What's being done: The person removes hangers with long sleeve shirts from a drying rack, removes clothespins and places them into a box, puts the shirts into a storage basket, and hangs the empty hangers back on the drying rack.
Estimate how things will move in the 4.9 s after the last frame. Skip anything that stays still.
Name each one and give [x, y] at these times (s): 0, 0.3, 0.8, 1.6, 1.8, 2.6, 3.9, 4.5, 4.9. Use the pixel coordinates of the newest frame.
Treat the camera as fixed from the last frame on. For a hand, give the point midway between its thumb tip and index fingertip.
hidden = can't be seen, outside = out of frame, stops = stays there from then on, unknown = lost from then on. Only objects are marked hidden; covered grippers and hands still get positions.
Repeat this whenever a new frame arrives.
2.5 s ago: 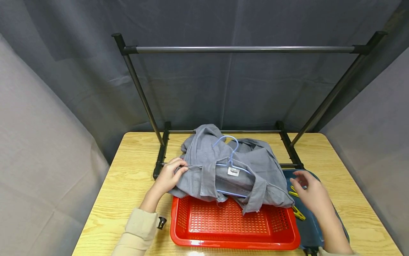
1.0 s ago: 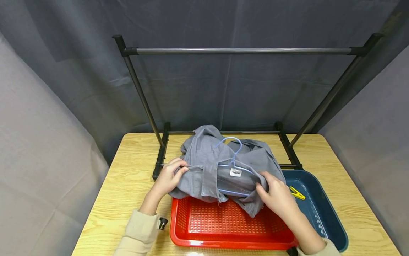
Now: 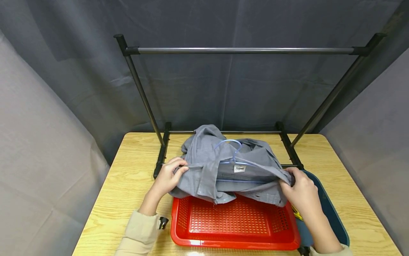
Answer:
light blue wire hanger: [233, 165] [233, 165] [231, 164] [227, 163] [226, 163] [223, 161] [220, 158] [221, 158] [222, 161]
right hand: [286, 174] [287, 174] [287, 175] [286, 174] [286, 174] [294, 169] unknown

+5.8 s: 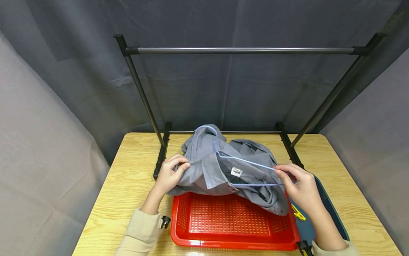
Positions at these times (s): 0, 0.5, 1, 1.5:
light blue wire hanger: [224, 164] [232, 166] [255, 164] [263, 162]
left hand: [196, 164] [195, 162] [190, 159] [183, 154]
right hand: [279, 170] [291, 171] [314, 173] [322, 174]

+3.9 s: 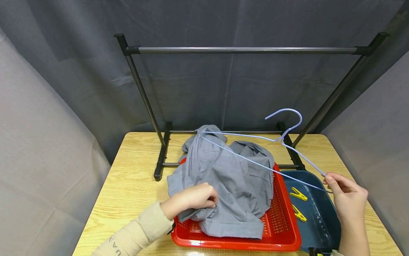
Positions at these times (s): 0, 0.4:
left hand: [220, 203] [210, 165]

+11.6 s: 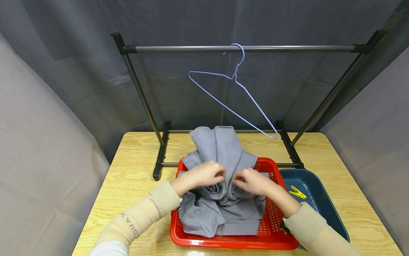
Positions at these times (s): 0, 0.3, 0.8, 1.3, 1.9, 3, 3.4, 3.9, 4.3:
left hand: [227, 177] [219, 151] [213, 143] [212, 148] [213, 148] [212, 177] [211, 186] [212, 188] [213, 189]
right hand: [239, 182] [244, 160] [250, 146] [244, 148] [242, 148] [250, 181] [255, 191] stops

